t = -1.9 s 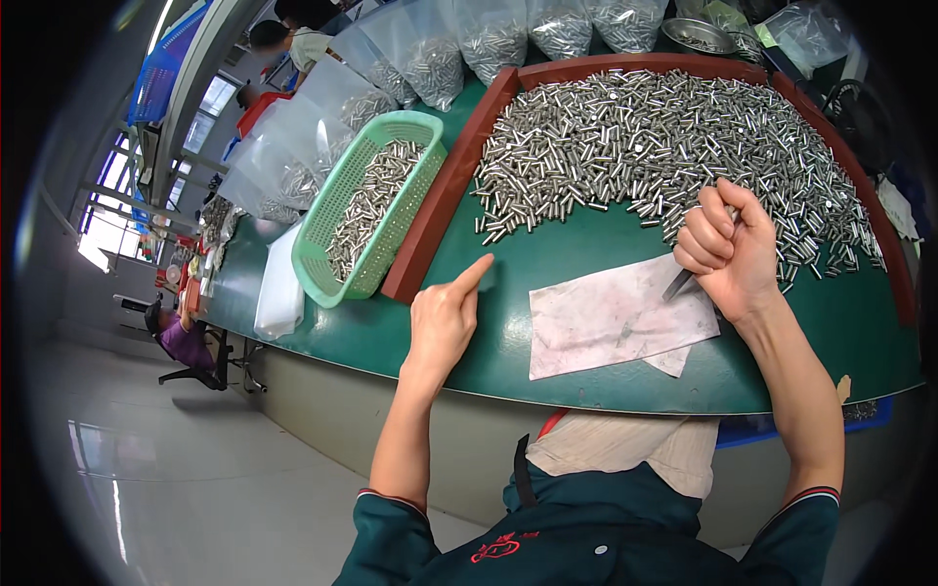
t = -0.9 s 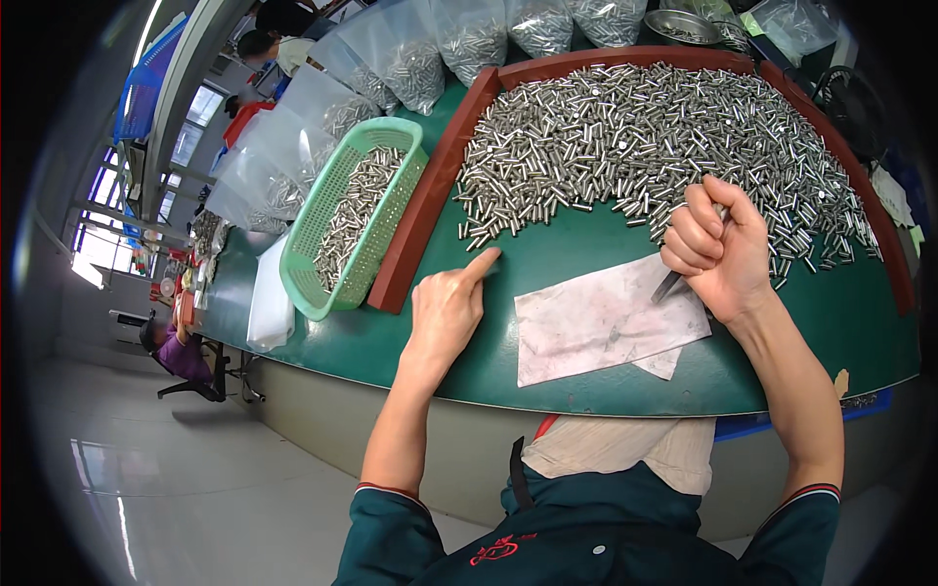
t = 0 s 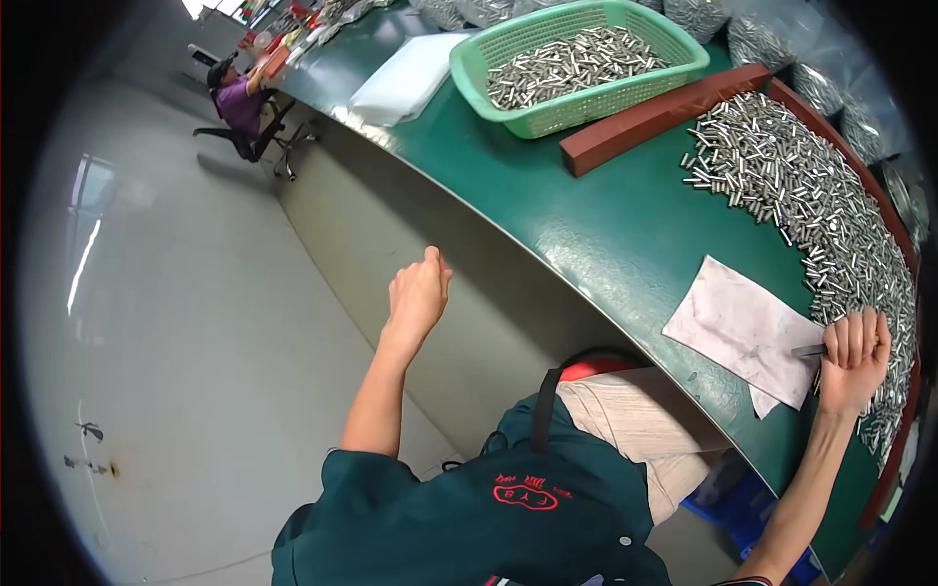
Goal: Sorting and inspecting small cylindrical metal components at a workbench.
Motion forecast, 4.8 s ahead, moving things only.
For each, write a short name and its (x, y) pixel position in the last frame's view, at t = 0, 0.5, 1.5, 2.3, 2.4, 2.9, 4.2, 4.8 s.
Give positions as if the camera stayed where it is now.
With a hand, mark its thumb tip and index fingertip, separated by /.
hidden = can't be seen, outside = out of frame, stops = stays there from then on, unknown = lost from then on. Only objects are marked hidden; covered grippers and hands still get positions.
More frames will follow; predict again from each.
left hand: (438, 267)/(435, 268) (460, 211)/(466, 227) (688, 172)/(686, 168) (727, 218)/(715, 139) (746, 239)/(740, 157) (757, 171)/(763, 160) (668, 179)/(679, 167) (393, 287)/(391, 265)
right hand: (877, 312)/(867, 353) (871, 310)/(857, 352) (865, 312)/(849, 357) (862, 310)/(847, 354) (864, 310)/(849, 354) (835, 293)/(815, 337) (818, 332)/(797, 365) (822, 326)/(799, 361)

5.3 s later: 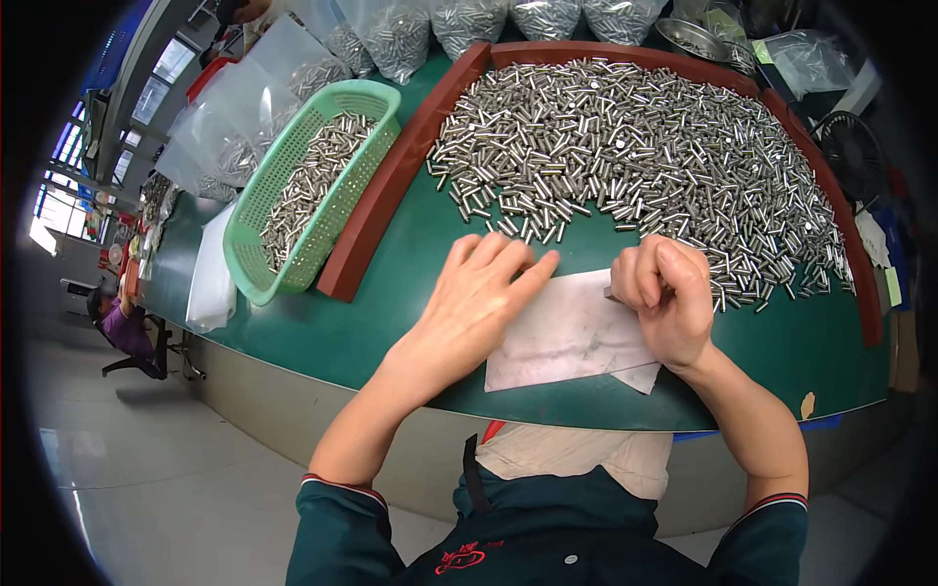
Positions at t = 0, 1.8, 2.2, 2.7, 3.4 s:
small metal cylinder: hidden hidden hidden (500, 239) (582, 298)
left hand: (495, 294)/(544, 260) (445, 327)/(443, 325) (315, 444)/(307, 446) (469, 244)/(478, 226) (578, 305)/(570, 295)
right hand: (657, 249)/(655, 300) (660, 242)/(657, 295) (658, 236)/(655, 290) (657, 240)/(654, 294) (694, 225)/(681, 287)

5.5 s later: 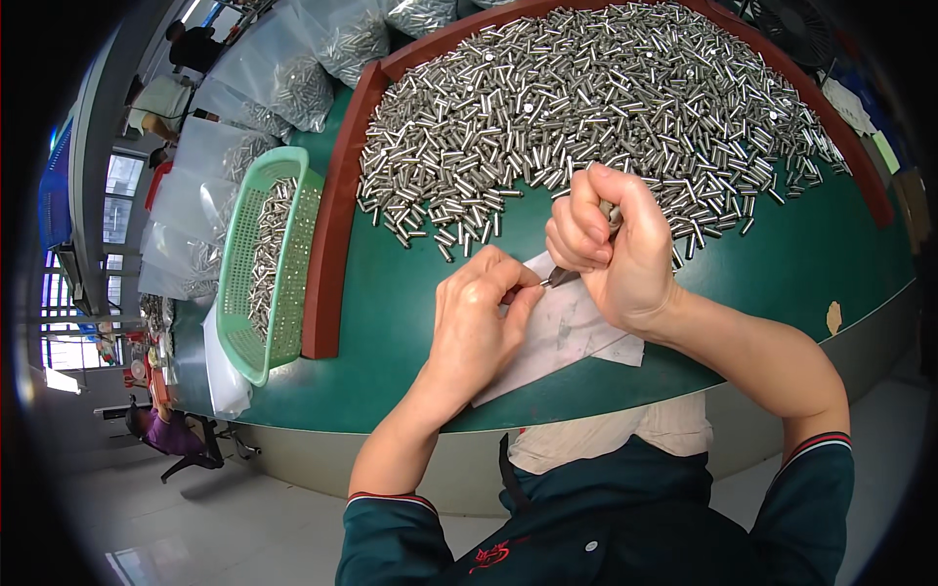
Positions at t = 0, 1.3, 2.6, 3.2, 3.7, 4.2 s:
metal scraper tool: (563, 272) (572, 258) stops
small metal cylinder: (539, 284) (491, 238) hidden hidden hidden hidden
small metal cylinder: hidden hidden (440, 253) (443, 252) (440, 229) (439, 228)
left hand: (529, 293)/(523, 288) (480, 241)/(494, 229) (376, 224)/(392, 247) (444, 255)/(427, 263) (437, 233)/(448, 226) (433, 226)/(452, 219)

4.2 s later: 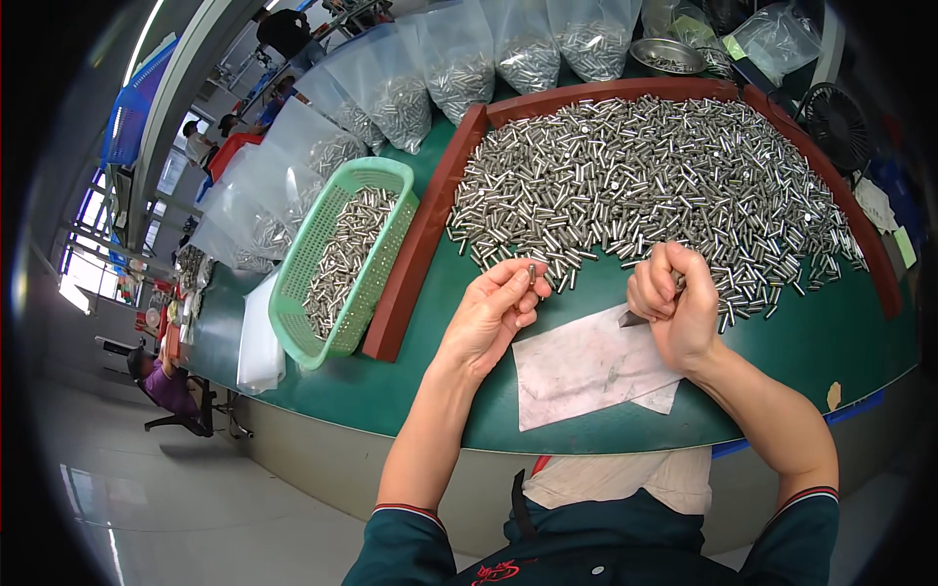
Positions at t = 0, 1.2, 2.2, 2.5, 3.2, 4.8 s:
left hand: (522, 269)/(537, 267) (514, 289)/(513, 285) (382, 428)/(379, 430) (464, 312)/(452, 318) (510, 270)/(518, 275) (450, 243)/(468, 265)

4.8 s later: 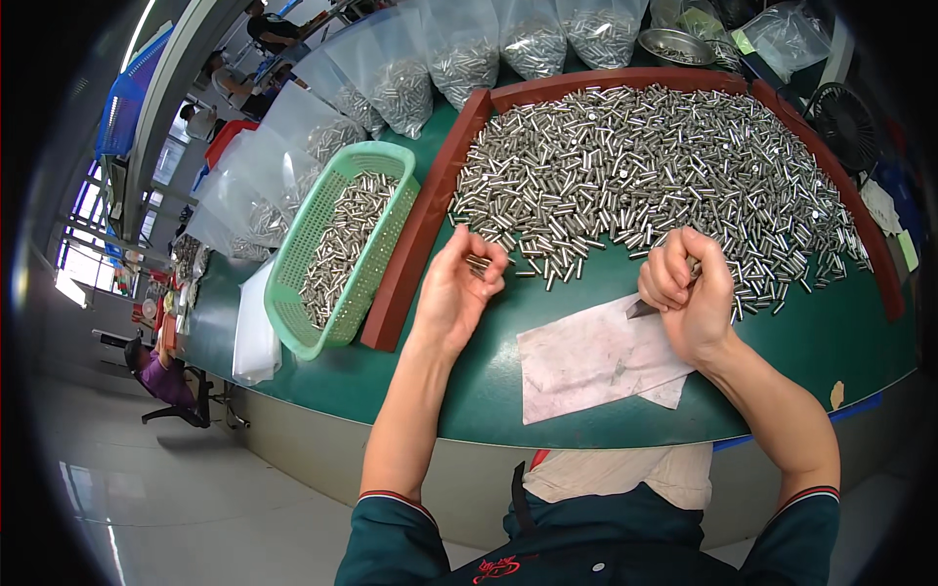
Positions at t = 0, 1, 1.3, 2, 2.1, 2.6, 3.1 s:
metal scraper tool: hidden hidden (643, 307) (643, 317) (642, 322) stops
small metal cylinder: (526, 274) (534, 262) (532, 262) (606, 330) stops
left hand: (454, 228)/(473, 251) (527, 261)/(538, 259) (525, 259)/(538, 258) (594, 338)/(588, 330) (593, 337)/(587, 333) stops

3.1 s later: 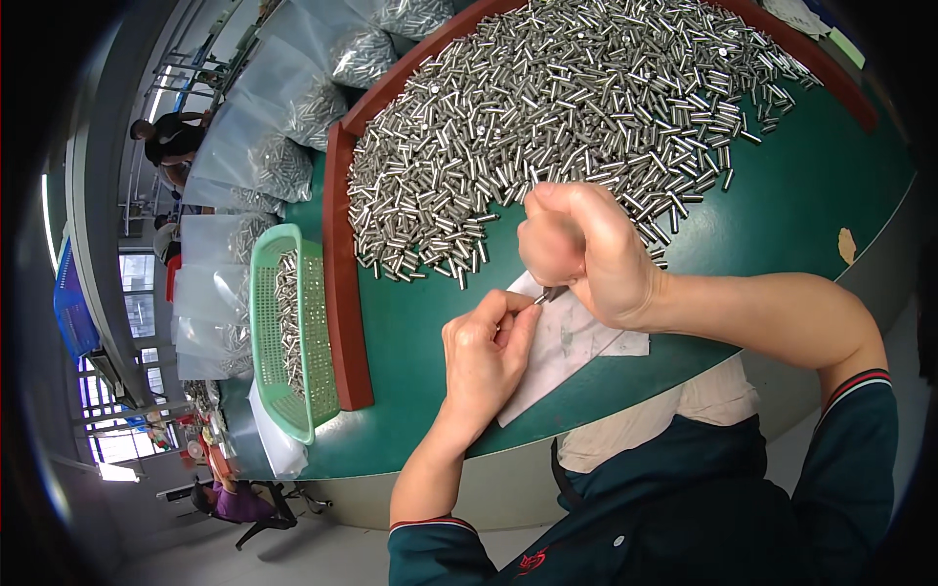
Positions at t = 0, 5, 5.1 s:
metal scraper tool: (554, 292) (596, 234) (624, 190)
small metal cylinder: (538, 300) (473, 288) (478, 286)
left hand: (526, 311)/(519, 315) (460, 293)/(472, 286) (464, 292)/(474, 285)
right hand: (538, 195)/(570, 250) (530, 234)/(579, 234) (570, 184)/(606, 182)

